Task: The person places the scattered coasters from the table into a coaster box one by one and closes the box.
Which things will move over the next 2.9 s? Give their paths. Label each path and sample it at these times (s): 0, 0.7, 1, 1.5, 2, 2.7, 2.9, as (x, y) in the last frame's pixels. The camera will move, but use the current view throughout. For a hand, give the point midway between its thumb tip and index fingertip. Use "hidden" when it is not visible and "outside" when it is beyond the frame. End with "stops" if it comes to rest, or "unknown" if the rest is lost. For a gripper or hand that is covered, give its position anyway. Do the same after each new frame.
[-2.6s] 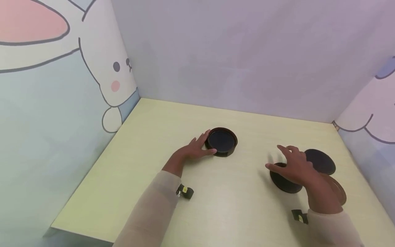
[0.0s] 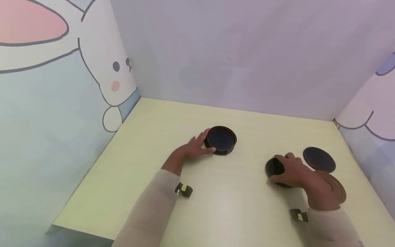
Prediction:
black round coaster: (279, 172) (271, 164) (263, 157) (243, 144) (228, 138) (217, 138) (216, 138)
right hand: (276, 170) (268, 162) (260, 156) (240, 144) (226, 134) (216, 135) (214, 136)

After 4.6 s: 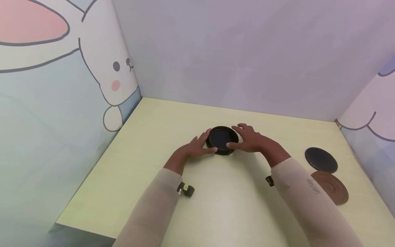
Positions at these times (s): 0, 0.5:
right hand: (231, 136) (248, 131)

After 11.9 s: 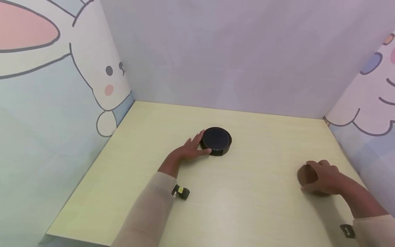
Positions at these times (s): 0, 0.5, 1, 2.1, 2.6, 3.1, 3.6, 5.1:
brown round coaster box lid: (312, 179) (302, 169) (287, 157) (250, 139) (243, 135) (232, 135) (217, 135) (213, 139)
right hand: (311, 177) (301, 166) (286, 155) (246, 137) (239, 135) (228, 135) (213, 135) (209, 137)

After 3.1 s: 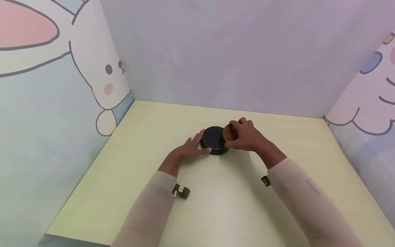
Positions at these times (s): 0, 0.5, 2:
brown round coaster box lid: (233, 134) (217, 135) (213, 138)
right hand: (228, 134) (213, 134) (210, 137)

